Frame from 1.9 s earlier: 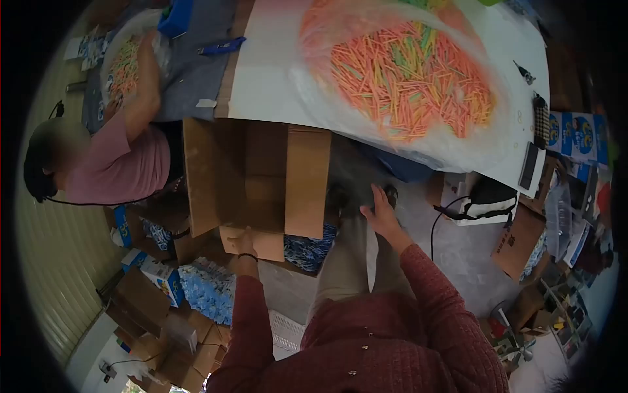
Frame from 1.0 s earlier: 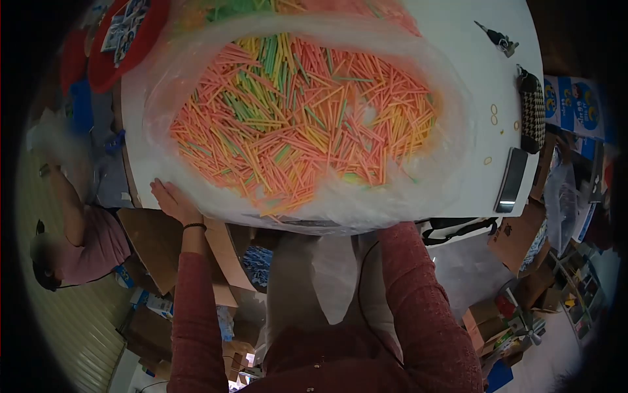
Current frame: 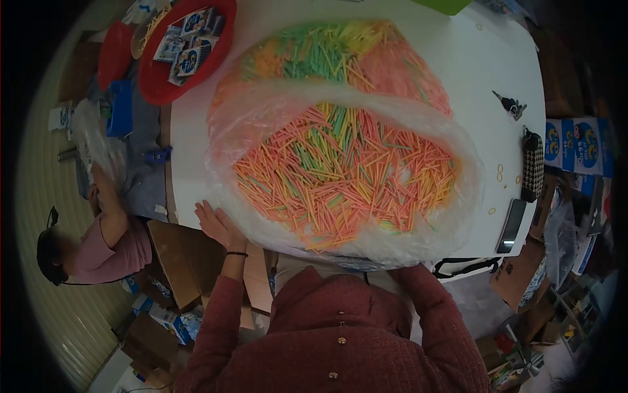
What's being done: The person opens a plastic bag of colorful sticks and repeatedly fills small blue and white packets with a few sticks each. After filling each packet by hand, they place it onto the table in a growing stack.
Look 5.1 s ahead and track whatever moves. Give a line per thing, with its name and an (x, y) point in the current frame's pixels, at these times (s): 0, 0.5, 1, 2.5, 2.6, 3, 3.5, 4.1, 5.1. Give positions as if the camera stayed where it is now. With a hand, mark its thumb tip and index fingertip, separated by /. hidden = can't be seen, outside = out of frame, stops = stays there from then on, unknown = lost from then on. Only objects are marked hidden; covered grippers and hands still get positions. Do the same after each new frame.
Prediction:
clear plastic bag of colorful sticks: (341, 152) (341, 152) (341, 152) (388, 105) (399, 100) (388, 115) (382, 115) stops
double bundle of blue and white packets: (188, 63) (188, 63) (188, 63) (188, 63) (188, 63) (188, 63) (188, 63) (188, 63) (208, 51)
left hand: (217, 209)/(204, 200) (221, 212)/(207, 200) (263, 251)/(258, 240) (308, 105)/(299, 80) (300, 97)/(305, 75) (217, 163)/(219, 163) (265, 50)/(261, 33) (249, 44)/(252, 39) (204, 67)/(218, 31)
right hand: (370, 239)/(372, 226) (420, 285)/(424, 283) (413, 266)/(417, 260) (439, 206)/(445, 200) (449, 202)/(456, 195) (407, 245)/(408, 241) (413, 260)/(420, 246) (398, 265)/(400, 257) (438, 228)/(445, 218)

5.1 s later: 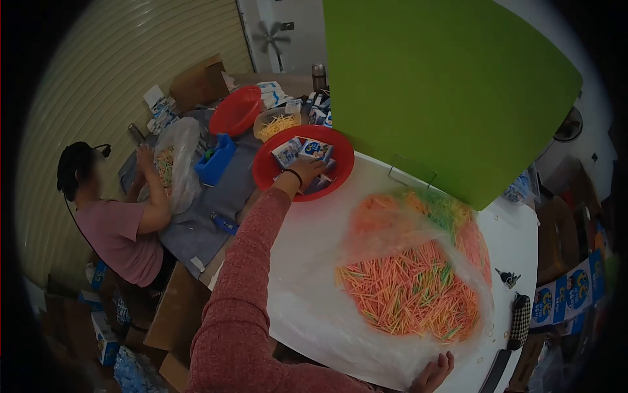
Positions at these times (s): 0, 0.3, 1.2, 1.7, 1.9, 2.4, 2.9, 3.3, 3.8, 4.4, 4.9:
double bundle of blue and white packets: (312, 177) (312, 177) (284, 245) (299, 250) stops
stack of blue and white packets: hidden hidden (288, 184) (288, 184) (288, 184) (288, 184) (292, 193) (285, 186) (329, 290) (330, 277) (311, 257)
left hand: (303, 187)/(328, 168) (299, 190)/(325, 171) (290, 252)/(289, 228) (316, 199)/(311, 187) (312, 188)/(304, 187) (322, 169)/(300, 156) (289, 201)/(279, 186) (285, 178)/(274, 165) (286, 288)/(271, 273) (336, 297)/(320, 282) (295, 256)/(295, 245)

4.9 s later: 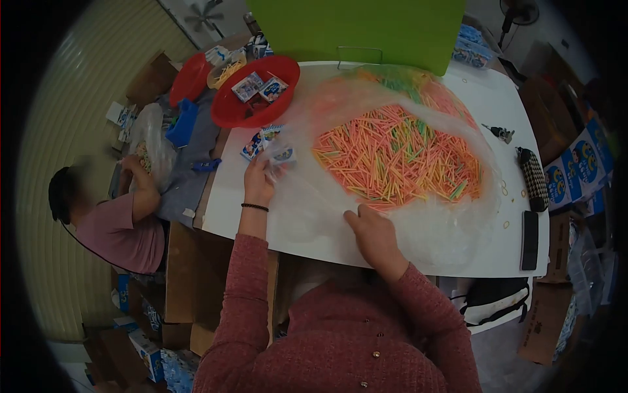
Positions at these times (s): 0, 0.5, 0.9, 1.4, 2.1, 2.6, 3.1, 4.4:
stack of blue and white packets: (283, 153) (277, 148) (277, 148) (277, 148) (265, 156) (256, 161) (374, 214) (366, 238)
left hand: (266, 156)/(265, 149) (304, 184)/(288, 172) (296, 160)/(285, 151) (302, 111)/(295, 115) (270, 163)/(254, 147) (259, 163)/(243, 155) (369, 232)/(363, 193) (365, 245)/(350, 219)
right hand: (351, 233)/(352, 221) (328, 245)/(310, 229) (314, 234)/(312, 210) (315, 234)/(312, 213) (322, 249)/(319, 225) (397, 263)/(398, 245) (380, 223)/(383, 214) (372, 240)/(386, 219)

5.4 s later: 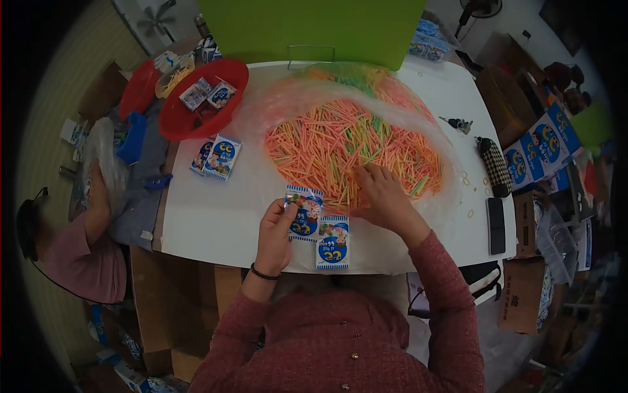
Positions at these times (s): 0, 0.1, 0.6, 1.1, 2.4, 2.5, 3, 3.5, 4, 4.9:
blue and white packet: (303, 213) (304, 212) (310, 217) (310, 221) (345, 158) (355, 154) (361, 155) (353, 179) (339, 189) (319, 190)
small bunch of colorful sticks: hidden hidden hidden hidden (381, 164) (391, 158) (393, 153) (400, 145) (416, 141) (400, 154)
left hand: (295, 209)/(298, 200) (295, 204)/(300, 197) (306, 212)/(314, 204) (306, 216)/(316, 208) (340, 150)/(342, 141) (351, 143)/(353, 135) (357, 145)/(357, 135) (345, 166)/(352, 163) (328, 175)/(341, 173) (307, 182)/(318, 178)
right hand: (361, 202)/(358, 170) (346, 199)/(352, 166) (359, 189)/(357, 178) (360, 198)/(371, 164) (380, 172)/(383, 158) (384, 166)/(391, 148) (390, 163)/(394, 146) (397, 142)/(398, 140) (410, 140)/(405, 138) (397, 147)/(393, 140)

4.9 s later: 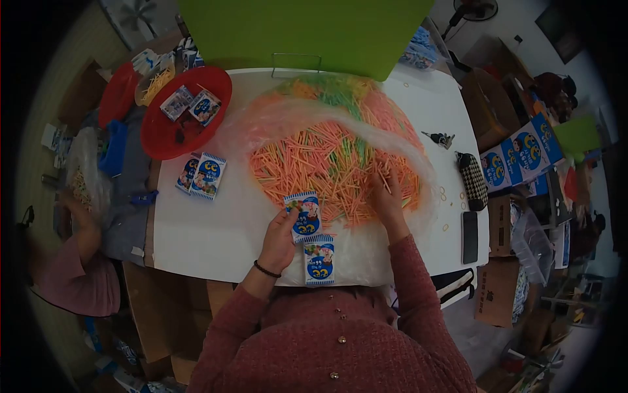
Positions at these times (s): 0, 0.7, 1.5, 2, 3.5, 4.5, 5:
blue and white packet: (304, 216) (311, 211) (311, 220) (313, 215) (322, 194) (211, 207) (211, 207)
small bunch of colorful sticks: (382, 179) (397, 166) (392, 161) (381, 173) hidden hidden hidden
left hand: (293, 209)/(304, 203) (302, 207)/(314, 203) (302, 213)/(313, 211) (311, 217)/(316, 208) (335, 206)/(337, 182) (319, 257)/(300, 256) (316, 257)/(299, 258)
right hand: (379, 172)/(376, 164) (393, 162)/(386, 165) (379, 168)/(376, 163) (380, 169)/(373, 170) (343, 195)/(347, 189) (349, 177)/(350, 173) (321, 124)/(325, 126)

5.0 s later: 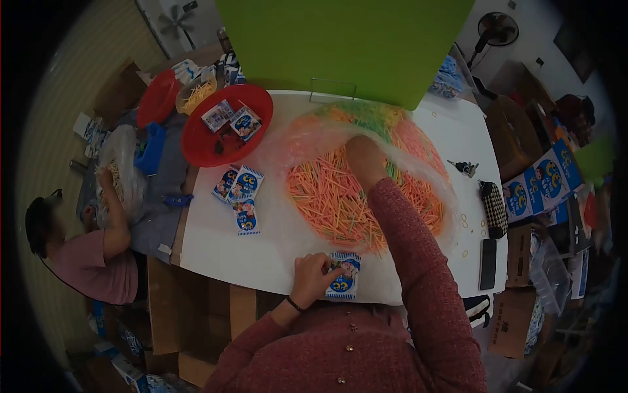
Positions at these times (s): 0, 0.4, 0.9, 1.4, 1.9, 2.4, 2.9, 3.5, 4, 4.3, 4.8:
blue and white packet: (341, 274) (324, 249) (349, 228) (348, 225) (358, 226) (356, 227) (358, 210) (251, 217) stops
blue and white packet: hidden hidden hidden hidden hidden hidden hidden hidden (342, 271) (333, 252) (340, 231)
small bunch of colorful sticks: hidden (385, 153) (405, 194) (404, 209) (405, 205) (374, 216) hidden hidden hidden hidden hidden
left hand: (342, 272)/(325, 272) (328, 246)/(327, 245) (341, 220)/(351, 217) (345, 220)/(352, 221) (352, 233)/(359, 225) (354, 231)/(362, 222) (357, 219)/(362, 200) (303, 238)/(285, 232) (340, 270)/(326, 268) (330, 252)/(331, 247) (333, 226)/(343, 222)
right hand: (355, 149)/(359, 151) (379, 163)/(377, 162) (399, 195)/(395, 189) (400, 209)/(397, 198) (413, 199)/(403, 200) (364, 225)/(356, 218) (374, 211)/(377, 206) (392, 216)/(392, 211) (340, 178)/(347, 176) (347, 184)/(349, 183) (395, 193)/(390, 195)

